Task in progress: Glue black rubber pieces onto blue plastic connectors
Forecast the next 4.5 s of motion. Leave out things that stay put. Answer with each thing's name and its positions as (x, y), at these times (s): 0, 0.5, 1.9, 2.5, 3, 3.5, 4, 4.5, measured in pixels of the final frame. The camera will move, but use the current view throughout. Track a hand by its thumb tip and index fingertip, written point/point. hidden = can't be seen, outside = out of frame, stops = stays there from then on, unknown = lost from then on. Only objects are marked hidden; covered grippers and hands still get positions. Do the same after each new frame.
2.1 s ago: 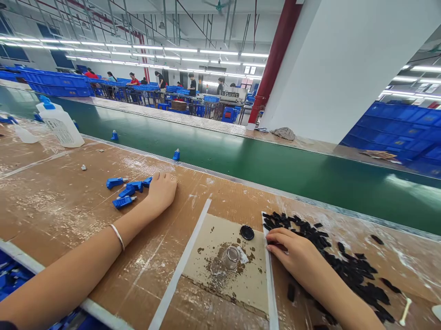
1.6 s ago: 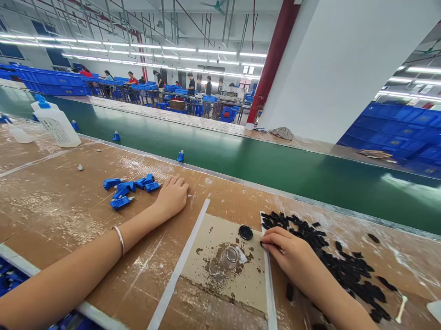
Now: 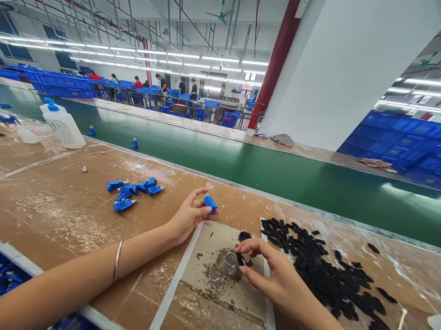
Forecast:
blue plastic connector: (210, 203) (214, 212) (231, 251) (234, 248) (234, 244) (218, 222) hidden hidden
black rubber piece: (240, 259) (238, 260) (247, 252) (243, 253) hidden hidden hidden hidden
left hand: (213, 207)/(208, 190) (221, 221)/(220, 205) (241, 263)/(247, 245) (239, 260)/(245, 241) (231, 251)/(241, 229) (219, 215)/(227, 215) (186, 195)/(192, 190) (175, 188)/(174, 182)
right hand: (246, 267)/(241, 255) (244, 266)/(239, 258) (251, 261)/(257, 253) (248, 262)/(245, 259) (243, 276)/(237, 251) (289, 228)/(283, 225) (277, 239)/(268, 238) (277, 246)/(273, 251)

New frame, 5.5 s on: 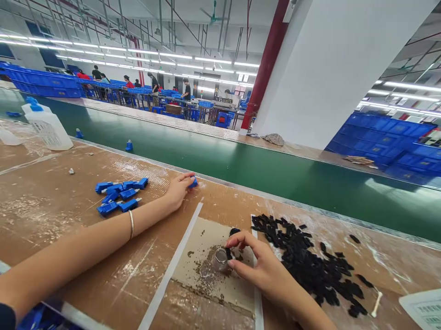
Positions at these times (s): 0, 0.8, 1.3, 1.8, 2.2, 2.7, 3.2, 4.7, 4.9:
blue plastic connector: (193, 182) (198, 212) (210, 251) (209, 252) (204, 240) (207, 234) (189, 197) (142, 199) (142, 199)
black rubber piece: (229, 254) (236, 249) (237, 251) (232, 255) hidden hidden hidden hidden hidden
left hand: (194, 178)/(194, 173) (213, 217)/(213, 206) (228, 258)/(232, 235) (227, 257)/(231, 237) (220, 242)/(219, 229) (218, 233)/(221, 222) (198, 201)/(200, 199) (190, 204)/(196, 198) (189, 187)/(190, 179)
right hand: (234, 261)/(229, 248) (239, 256)/(241, 241) (242, 260)/(246, 245) (235, 260)/(233, 254) (228, 274)/(221, 248) (221, 269)/(216, 238) (257, 230)/(249, 227) (232, 261)/(226, 251) (232, 263)/(226, 252)

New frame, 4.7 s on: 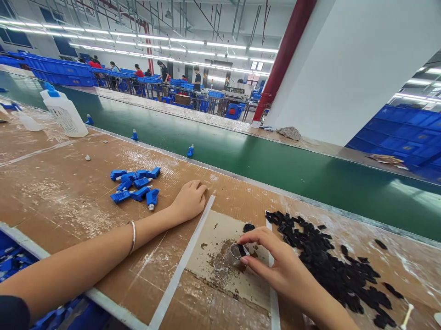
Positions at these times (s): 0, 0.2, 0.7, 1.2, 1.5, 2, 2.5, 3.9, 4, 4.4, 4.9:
blue plastic connector: (191, 151) (191, 151) (199, 151) (197, 156) (211, 182) (257, 242) (254, 242) (208, 187) (199, 190) (167, 199) (167, 199)
blue plastic connector: (135, 135) (135, 135) (135, 135) (135, 135) (135, 135) (135, 135) (135, 135) (135, 135) (135, 135) (135, 135) (188, 151)
black rubber piece: (242, 250) (241, 251) (257, 235) (241, 256) (247, 263) (271, 241) (261, 243) hidden hidden hidden hidden
left hand: (201, 195)/(207, 190) (199, 178)/(201, 170) (204, 162)/(203, 153) (200, 159)/(201, 157) (213, 183)/(207, 172) (252, 250)/(251, 218) (252, 250)/(251, 227) (214, 194)/(217, 191) (200, 194)/(203, 192) (202, 189)/(202, 185) (197, 166)/(196, 158)
right hand: (247, 256)/(241, 245) (247, 257)/(241, 246) (264, 238)/(261, 226) (249, 263)/(244, 251) (253, 268)/(253, 253) (278, 250)/(280, 235) (265, 253)/(267, 246) (272, 221)/(265, 214) (269, 220)/(261, 216) (269, 223)/(262, 223) (266, 225)/(260, 227)

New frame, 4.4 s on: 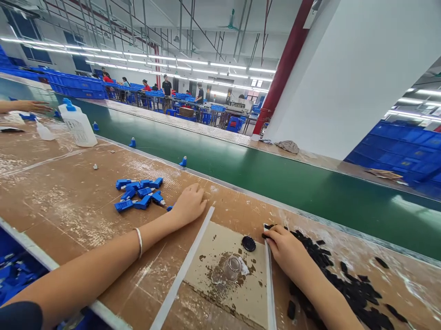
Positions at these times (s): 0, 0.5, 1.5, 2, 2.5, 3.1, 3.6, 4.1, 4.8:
blue plastic connector: (184, 162) (191, 164) (221, 209) (220, 216) (221, 214) (241, 247) (236, 246) (244, 237) hidden
black rubber piece: hidden hidden (265, 246) (241, 262) (239, 263) (255, 253) (247, 252) hidden hidden
left hand: (203, 199)/(203, 196) (199, 177)/(199, 170) (219, 204)/(220, 201) (221, 213)/(223, 208) (222, 215)/(221, 201) (241, 255)/(242, 235) (240, 255)/(242, 237) (234, 242)/(238, 226) (202, 201)/(202, 196)
right hand: (269, 236)/(262, 236) (266, 239)/(260, 241) (267, 251)/(264, 246) (245, 268)/(244, 257) (243, 270)/(244, 261) (259, 261)/(267, 249) (250, 262)/(252, 261) (236, 268)/(234, 244) (281, 242)/(275, 246)

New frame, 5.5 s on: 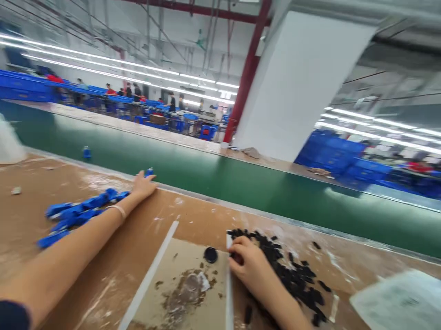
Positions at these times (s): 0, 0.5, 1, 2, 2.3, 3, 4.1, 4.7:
blue plastic connector: (149, 173) hidden hidden (173, 239) (175, 253) (181, 282) hidden (122, 222)
black rubber piece: hidden hidden hidden (197, 286) (204, 274) (198, 276) hidden hidden

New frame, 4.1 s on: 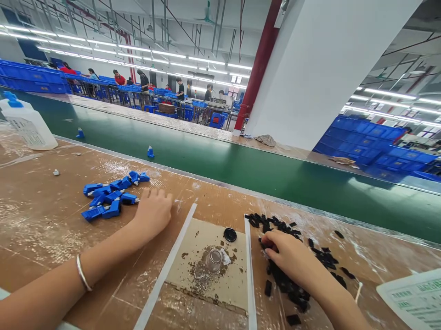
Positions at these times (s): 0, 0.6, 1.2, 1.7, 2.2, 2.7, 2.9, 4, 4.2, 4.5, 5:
blue plastic connector: (150, 152) (150, 152) (163, 154) (173, 160) (183, 236) hidden hidden hidden hidden hidden (178, 230)
black rubber piece: hidden hidden hidden hidden (221, 258) (222, 254) (225, 255) (217, 267) hidden hidden hidden
left hand: (172, 208)/(178, 203) (181, 194)/(184, 188) (172, 159)/(168, 155) (176, 161)/(179, 158) (194, 238)/(208, 236) (196, 262)/(209, 256) (203, 269)/(209, 265) (207, 286)/(208, 284) (201, 278)/(203, 277) (198, 274)/(207, 269) (191, 231)/(208, 224)
right hand: (273, 247)/(264, 247) (260, 249)/(254, 253) unknown

